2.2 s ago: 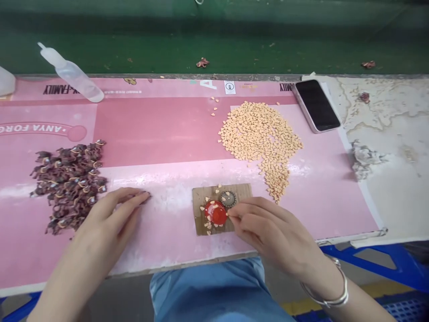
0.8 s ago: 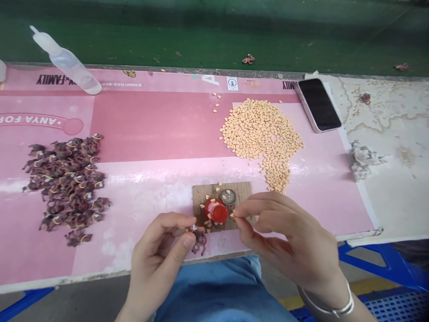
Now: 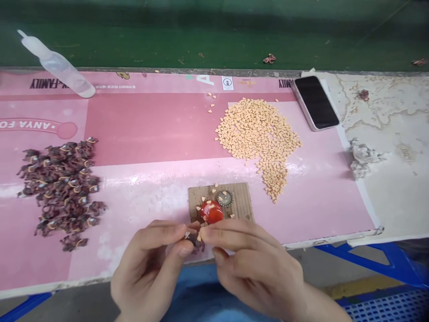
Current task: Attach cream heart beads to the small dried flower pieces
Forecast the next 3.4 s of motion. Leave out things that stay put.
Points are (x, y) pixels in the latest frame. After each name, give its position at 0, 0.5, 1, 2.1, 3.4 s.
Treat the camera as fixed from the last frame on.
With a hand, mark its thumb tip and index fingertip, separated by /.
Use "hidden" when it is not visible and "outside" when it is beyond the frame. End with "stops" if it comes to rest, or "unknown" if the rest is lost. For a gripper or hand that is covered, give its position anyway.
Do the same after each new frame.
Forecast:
dark purple dried flower piece: (192, 237) (199, 162) (210, 42) stops
dark purple dried flower piece: hidden hidden hidden (103, 184) (203, 245)
cream heart bead: hidden hidden hidden (233, 216) (216, 245)
right hand: (221, 247)/(216, 280) (304, 188)/(305, 184) (299, 178)/(289, 180) (250, 212)/(246, 229) (226, 234)/(247, 271)

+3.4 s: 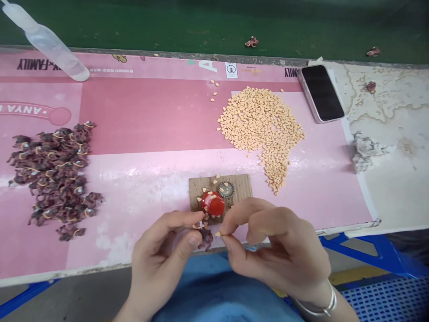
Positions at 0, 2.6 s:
dark purple dried flower piece: (203, 235) (171, 37)
left hand: (197, 230)/(199, 219) (131, 22)/(110, 23)
right hand: (228, 223)/(251, 259) (299, 160)/(290, 172)

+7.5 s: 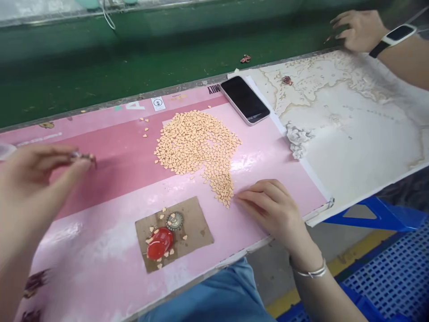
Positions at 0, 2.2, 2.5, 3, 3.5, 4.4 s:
dark purple dried flower piece: hidden hidden (86, 300) (92, 302) (108, 303) outside
cream heart bead: hidden hidden hidden hidden (162, 249) outside
right hand: (241, 195)/(236, 197) (239, 196)/(239, 201) (240, 201)/(238, 202) (238, 202)/(239, 208) (167, 239)/(166, 252) (141, 301)/outside

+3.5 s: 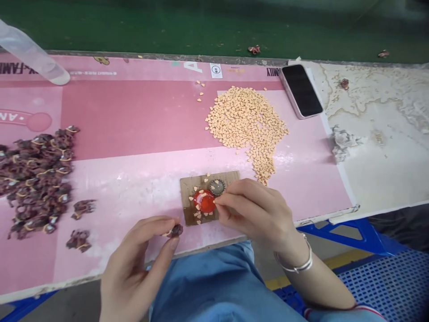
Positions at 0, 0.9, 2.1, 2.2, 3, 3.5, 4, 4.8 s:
dark purple dried flower piece: (174, 231) (189, 252) (142, 75) (137, 56) (162, 33) stops
dark purple dried flower piece: (83, 208) (83, 208) (83, 208) (83, 208) (83, 208) (82, 207) (130, 203) (188, 238)
cream heart bead: (214, 202) (199, 253) hidden hidden hidden hidden hidden hidden
cream heart bead: hidden hidden hidden hidden hidden hidden (212, 201) (213, 212)
left hand: (169, 235)/(174, 227) (178, 249)/(186, 234) unknown
right hand: (222, 195)/(217, 206) (201, 237)/(197, 257) (301, 173)/(294, 167) (286, 173)/(278, 172) (287, 177)/(279, 184) (270, 182)/(270, 186) (223, 201)/(217, 202) (223, 203)/(214, 216)

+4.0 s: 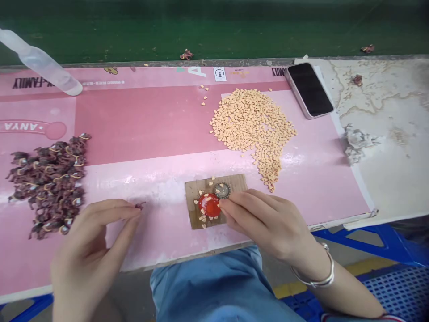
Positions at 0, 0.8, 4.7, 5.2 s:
dark purple dried flower piece: (139, 207) (194, 243) (325, 52) (325, 52)
cream heart bead: (219, 205) (220, 216) hidden hidden
left hand: (135, 216)/(136, 218) (188, 237)/(175, 247) unknown
right hand: (230, 205)/(224, 206) (230, 207)/(220, 220) (287, 191)/(284, 198) (224, 229)/(221, 234)

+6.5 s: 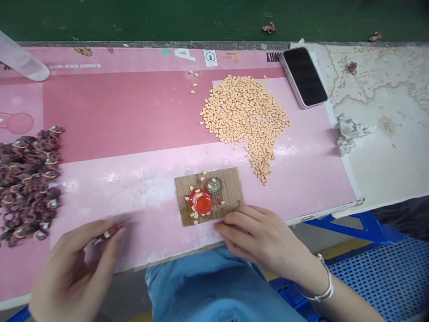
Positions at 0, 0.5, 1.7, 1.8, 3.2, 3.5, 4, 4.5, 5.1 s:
dark purple dried flower piece: (111, 232) (116, 244) hidden hidden (138, 244) (149, 250) (133, 94) outside outside
cream heart bead: hidden (210, 228) hidden hidden (212, 204) (213, 203) (212, 205) (217, 202) (229, 200)
left hand: (123, 234)/(112, 226) (124, 240)/(125, 235) (143, 246)/(157, 242) (142, 245)/(156, 241) (143, 238)/(150, 228) (153, 240)/(158, 233) (79, 61)/(125, 96) outside/(102, 14) (60, 204)/(54, 201)
right hand: (222, 230)/(218, 233) (222, 229)/(224, 239) (206, 234)/(210, 238) (206, 235)/(211, 241) (219, 201)/(216, 211) (221, 200)/(217, 212) (223, 198)/(220, 214) (230, 194)/(222, 211) (238, 193)/(233, 206)

